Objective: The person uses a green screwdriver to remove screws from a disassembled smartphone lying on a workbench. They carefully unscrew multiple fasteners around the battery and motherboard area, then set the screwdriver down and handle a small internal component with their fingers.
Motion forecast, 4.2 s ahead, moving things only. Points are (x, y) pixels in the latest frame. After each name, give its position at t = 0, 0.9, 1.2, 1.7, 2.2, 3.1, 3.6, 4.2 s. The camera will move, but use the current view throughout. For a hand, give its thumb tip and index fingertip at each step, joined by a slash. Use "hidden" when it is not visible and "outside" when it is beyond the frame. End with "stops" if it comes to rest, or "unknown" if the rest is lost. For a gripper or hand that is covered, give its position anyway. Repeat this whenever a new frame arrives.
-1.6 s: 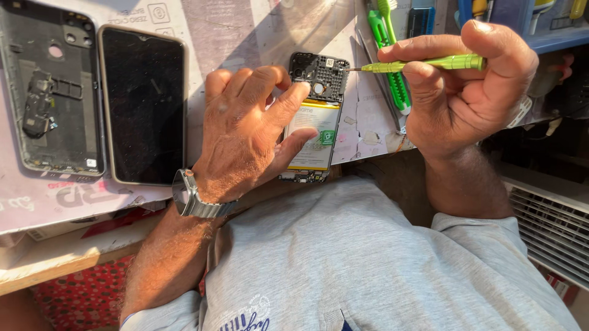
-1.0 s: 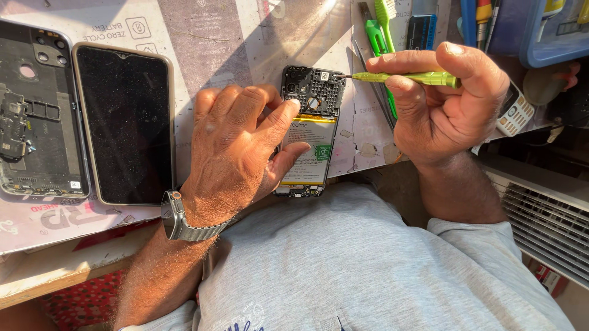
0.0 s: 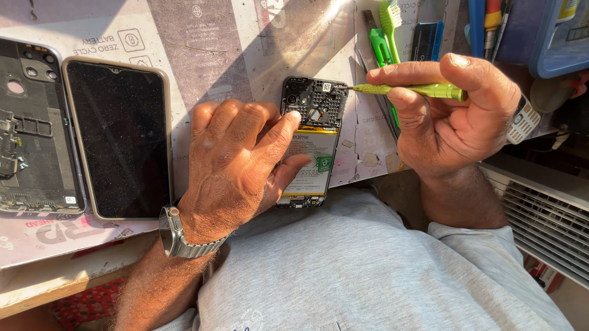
green screwdriver: (410, 90) (407, 98) (401, 100) (386, 104) (378, 106) (375, 100) (365, 102) (14, 133)
left hand: (309, 167)/(298, 118) (309, 163)/(298, 117) (309, 163)/(298, 116) (311, 165)/(294, 117) (314, 165)/(294, 115) (312, 163)/(293, 112) (311, 163)/(289, 111) (309, 140)/(291, 108)
right hand: (402, 96)/(454, 58) (401, 106)/(452, 72) (395, 107)/(445, 70) (354, 127)/(395, 78) (361, 116)/(377, 83) (365, 97)/(371, 68) (357, 101)/(369, 65) (37, 129)/outside

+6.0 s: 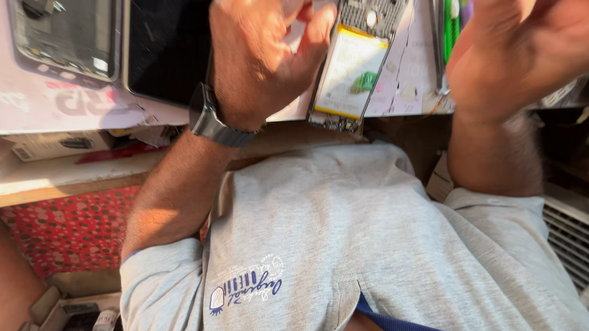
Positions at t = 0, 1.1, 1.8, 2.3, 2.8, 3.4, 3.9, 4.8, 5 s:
right hand: outside (452, 40)/outside (457, 21)/outside (505, 6)/outside (483, 2)/outside (472, 5)/outside outside outside outside

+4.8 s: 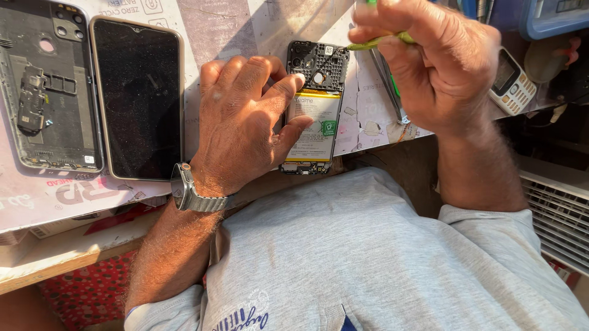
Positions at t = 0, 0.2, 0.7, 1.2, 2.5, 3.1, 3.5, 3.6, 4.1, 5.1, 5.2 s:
green screwdriver: (385, 41) (383, 41) (378, 41) (377, 35) (144, 7) (138, 18) stops
small black speaker module: (31, 99) (31, 99) (31, 99) (31, 99) hidden (16, 92) (5, 92) outside outside outside outside
black SIM card tray: (60, 84) (60, 84) (60, 84) (60, 84) (60, 84) (49, 78) (41, 75) (38, 71) hidden hidden hidden
left hand: (313, 125)/(297, 79) (314, 127)/(298, 82) (310, 125)/(292, 80) (304, 113)/(287, 79) outside outside outside outside outside outside outside
right hand: (376, 45)/(382, 6) (371, 42)/(380, 0) (366, 37)/outside (386, 28)/(402, 8) (219, 14)/(211, 6) (188, 71)/(189, 61) (39, 101)/(10, 85) (37, 96)/(3, 78) (79, 69)/(67, 58) (20, 94)/(7, 95) (26, 98)/(15, 98)

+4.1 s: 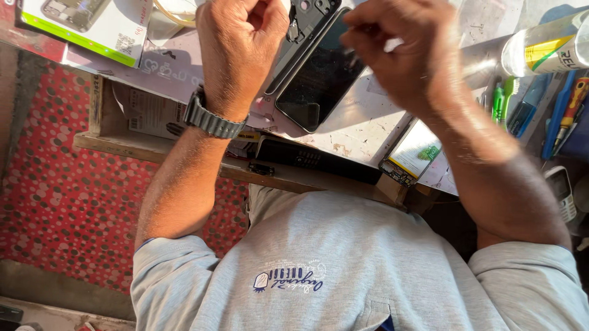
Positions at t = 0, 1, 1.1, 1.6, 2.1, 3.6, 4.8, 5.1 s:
small black speaker module: (293, 24) (271, 18) (272, 19) (263, 21) (254, 29) (394, 95) (416, 123) (438, 131)
left hand: outside/(275, 13) (264, 1)/(257, 17) (263, 5)/(256, 19) (254, 13)/(246, 19) (242, 25)/(237, 30) (384, 87)/(382, 88) (408, 118)/(412, 114) (433, 137)/(439, 136)
right hand: (354, 37)/(357, 29) (289, 28)/(293, 24) (290, 32)/(296, 28) (297, 49)/(301, 44) (285, 64)/(285, 38) (440, 109)/(419, 106) (433, 137)/(447, 121) (463, 137)/(463, 135)

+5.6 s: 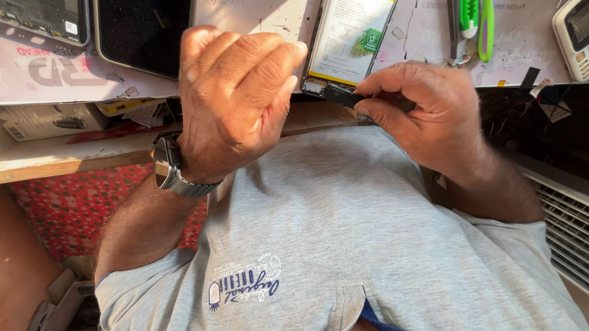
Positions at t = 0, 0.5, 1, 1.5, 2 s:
small black speaker module: (348, 97) (326, 89) (322, 90) (322, 92) (339, 86)
left hand: (288, 77)/(295, 55) (310, 103)/(314, 75) (310, 102)/(311, 73) (308, 105)/(310, 73) (316, 99)/(317, 78)
right hand: (357, 104)/(365, 88) (341, 108)/(346, 89) (333, 103)/(336, 90) (336, 107)/(338, 95) (338, 106)/(356, 84)

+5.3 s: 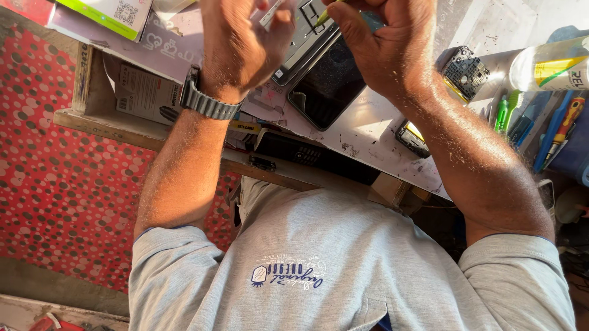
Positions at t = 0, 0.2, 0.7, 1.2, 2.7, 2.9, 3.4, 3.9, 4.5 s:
green screwdriver: (328, 13) (346, 7) (350, 6) (471, 91) (496, 184) (494, 181) (493, 181) (485, 180) (484, 171)
right hand: (340, 14)/outside (365, 3)/outside (377, 1)/outside (445, 93)/(544, 50) (470, 186)/(535, 179) (468, 182)/(532, 175) (466, 181)/(527, 175) (460, 187)/(511, 173) (474, 181)/(498, 165)

